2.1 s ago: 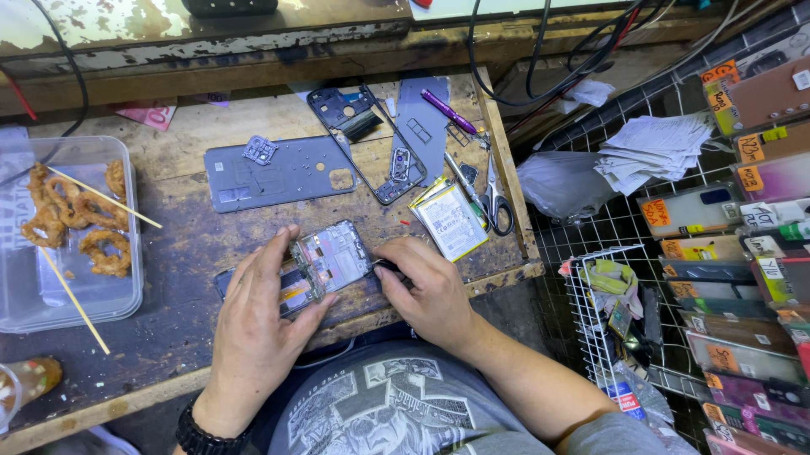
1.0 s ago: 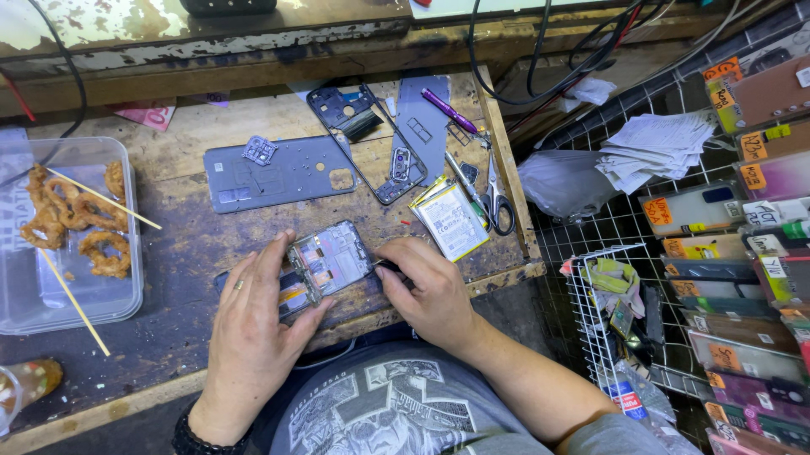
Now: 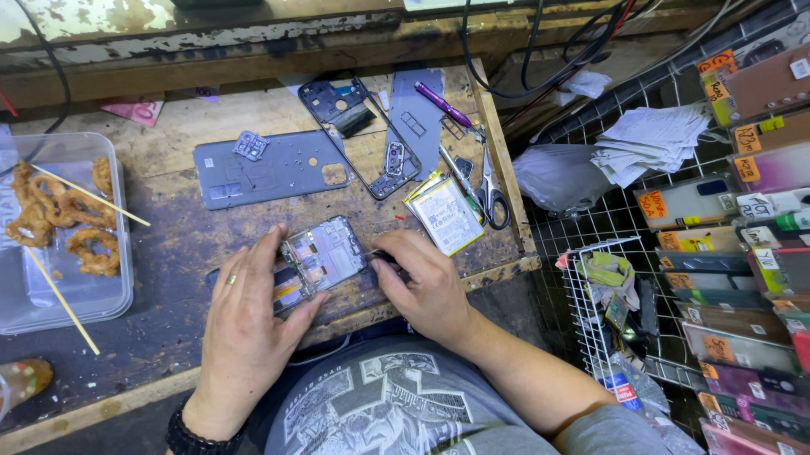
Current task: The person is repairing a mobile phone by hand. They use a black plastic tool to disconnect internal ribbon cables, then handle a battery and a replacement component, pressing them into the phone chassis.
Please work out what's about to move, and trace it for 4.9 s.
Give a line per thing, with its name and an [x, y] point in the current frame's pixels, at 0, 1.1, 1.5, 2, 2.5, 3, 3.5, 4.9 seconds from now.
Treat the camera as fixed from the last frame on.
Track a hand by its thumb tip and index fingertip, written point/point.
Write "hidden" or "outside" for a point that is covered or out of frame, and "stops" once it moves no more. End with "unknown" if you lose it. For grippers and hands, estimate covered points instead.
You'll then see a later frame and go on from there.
phone motherboard: [297, 268] [296, 268] [296, 268] [296, 269] [298, 269] [328, 269] [351, 264] [348, 267]
thin black repair tool: [385, 258] [389, 256] [390, 257] [389, 256] [389, 258] [387, 259] [390, 257] [394, 274]
left hand: [323, 299]/[276, 225] [323, 299]/[273, 227] [323, 299]/[274, 229] [323, 300]/[274, 228] [326, 299]/[278, 228] [342, 303]/[318, 228] [354, 300]/[335, 229] [307, 312]/[285, 258]

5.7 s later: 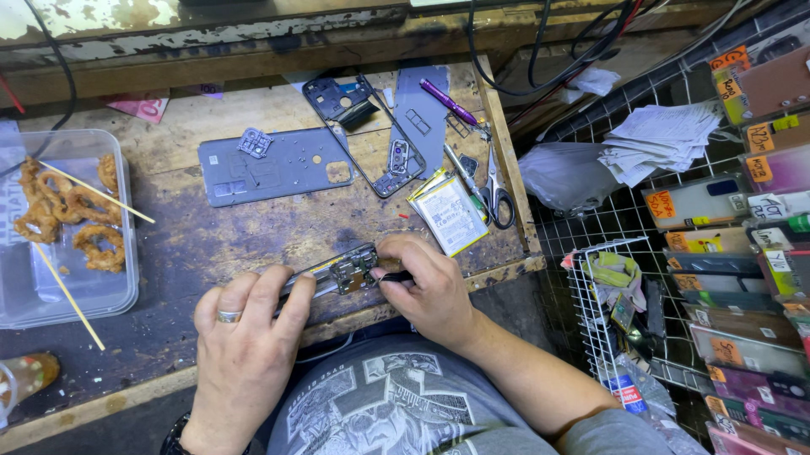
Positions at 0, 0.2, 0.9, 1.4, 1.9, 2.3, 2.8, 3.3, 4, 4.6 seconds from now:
left hand: [293, 318]/[308, 276] [293, 319]/[308, 277] [305, 305]/[304, 269] [299, 308]/[308, 266] [298, 313]/[308, 267] [298, 313]/[308, 267] [302, 307]/[308, 265] [304, 305]/[305, 264] stops

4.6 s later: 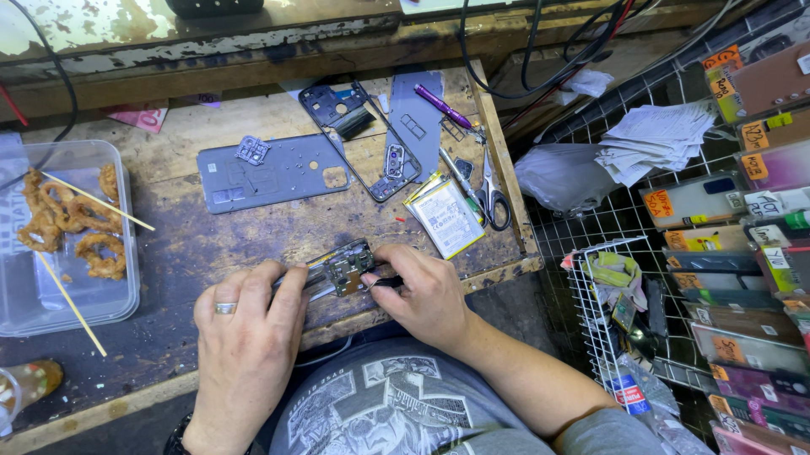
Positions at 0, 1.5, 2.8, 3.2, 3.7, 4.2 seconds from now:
opened phone chassis: [309, 276] [295, 257] [313, 269] [314, 272] [320, 276] [333, 273]
phone motherboard: [349, 267] [347, 241] [324, 219] [316, 224] [319, 228] [343, 233]
thin black repair tool: [389, 282] [399, 245] [377, 214] [368, 216] [369, 218] [389, 221]
left hand: [303, 303]/[299, 265] [278, 271]/[269, 267] [305, 275]/[300, 251] [308, 277]/[302, 254] [311, 280]/[307, 256] [332, 299]/[319, 266]
right hand: [367, 279]/[377, 258] [375, 249]/[381, 237] [353, 217]/[347, 197] [345, 219]/[339, 199] [352, 223]/[341, 206] [365, 226]/[358, 210]

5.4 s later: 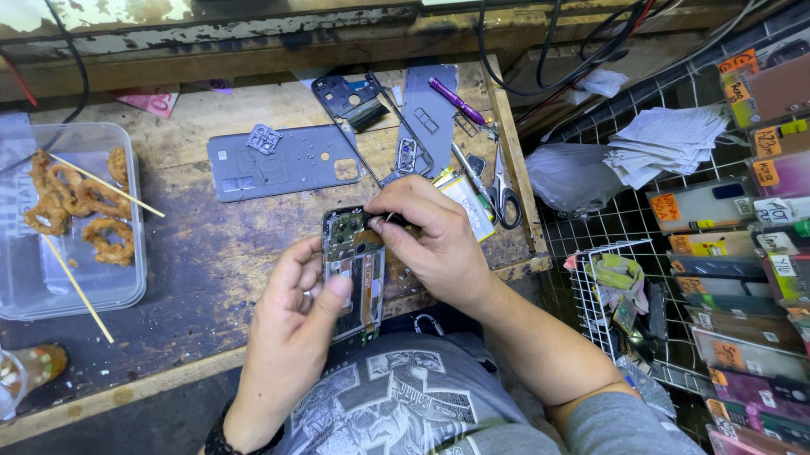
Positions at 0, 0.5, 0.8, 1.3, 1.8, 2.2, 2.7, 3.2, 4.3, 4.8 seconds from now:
opened phone chassis: [353, 277] [352, 281] [350, 283] [353, 285] [355, 292] stops
phone motherboard: [351, 235] [345, 236] [344, 237] [347, 240] [347, 249] stops
thin black repair tool: [397, 220] [389, 227] [395, 229] [401, 231] [403, 235] [401, 234] [398, 232] stops
left hand: [344, 281]/[335, 240] [320, 259]/[332, 246] [316, 259]/[327, 247] [321, 266]/[326, 242] [319, 263]/[323, 232] [320, 265]/[322, 235] [314, 263]/[325, 235] [315, 263]/[322, 231] stops
right hand: [379, 228]/[372, 210] [378, 236]/[366, 214] [381, 238]/[371, 215] [382, 242]/[377, 220] [380, 251]/[375, 229] [384, 248]/[373, 231] [381, 250]/[370, 226] [379, 246]/[369, 224] [383, 243]/[367, 220] [385, 241]/[369, 220]

